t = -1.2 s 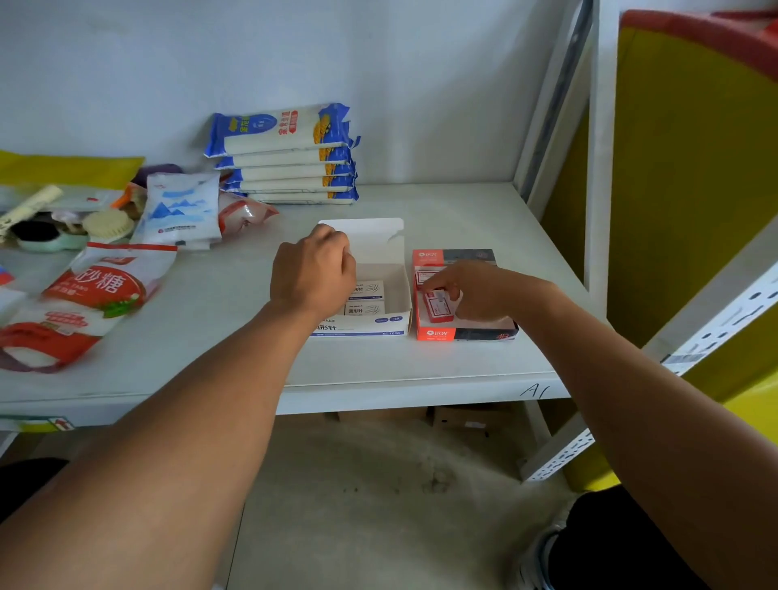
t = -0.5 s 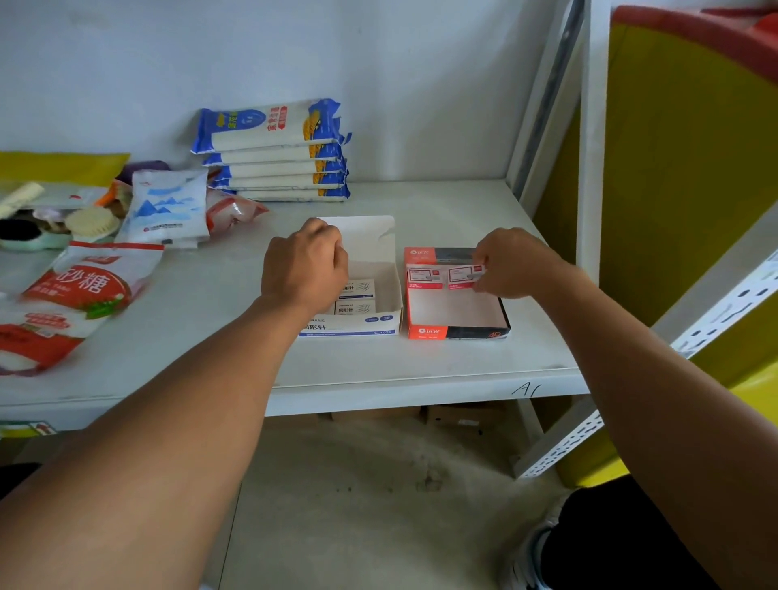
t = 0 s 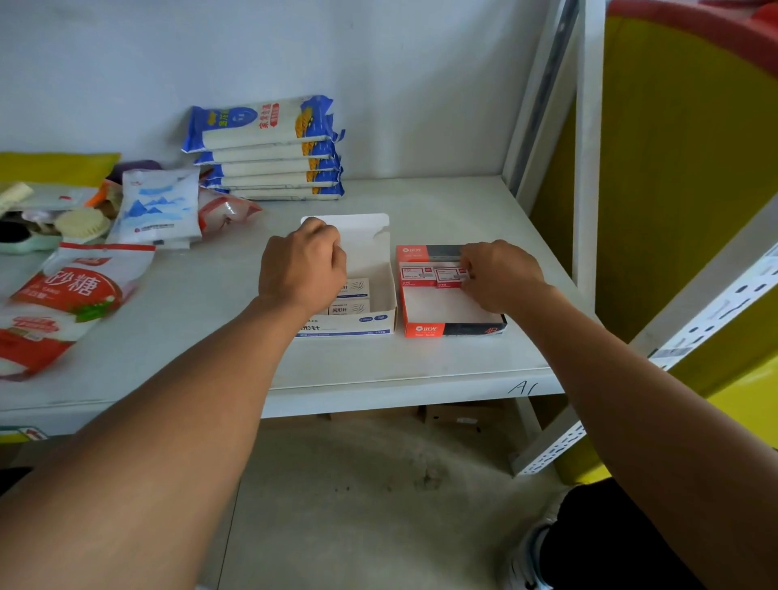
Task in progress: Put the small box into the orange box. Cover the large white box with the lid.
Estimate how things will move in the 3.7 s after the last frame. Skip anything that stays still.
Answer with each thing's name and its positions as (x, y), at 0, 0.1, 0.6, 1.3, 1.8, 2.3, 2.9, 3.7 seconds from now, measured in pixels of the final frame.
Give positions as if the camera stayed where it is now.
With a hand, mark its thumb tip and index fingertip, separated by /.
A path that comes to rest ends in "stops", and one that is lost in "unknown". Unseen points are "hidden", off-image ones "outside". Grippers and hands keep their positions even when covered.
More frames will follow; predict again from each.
large white box with blue stripes and hinged lid: (350, 296) (350, 296) (348, 296) (341, 299) (342, 301) (341, 302) (343, 298) (346, 270)
left hand: (330, 244)/(328, 253) (330, 244)/(328, 254) (314, 248)/(308, 236) (270, 276)/(288, 272) (290, 260)/(282, 269) (313, 268)/(283, 276) (345, 307)/(310, 270) (341, 289)/(332, 254)
right hand: (463, 275)/(466, 262) (463, 272)/(465, 259) (414, 254)/(419, 244) (396, 269)/(378, 266) (400, 268)/(383, 265) (370, 304)/(374, 273) (384, 271)/(401, 282) (385, 313)/(389, 312)

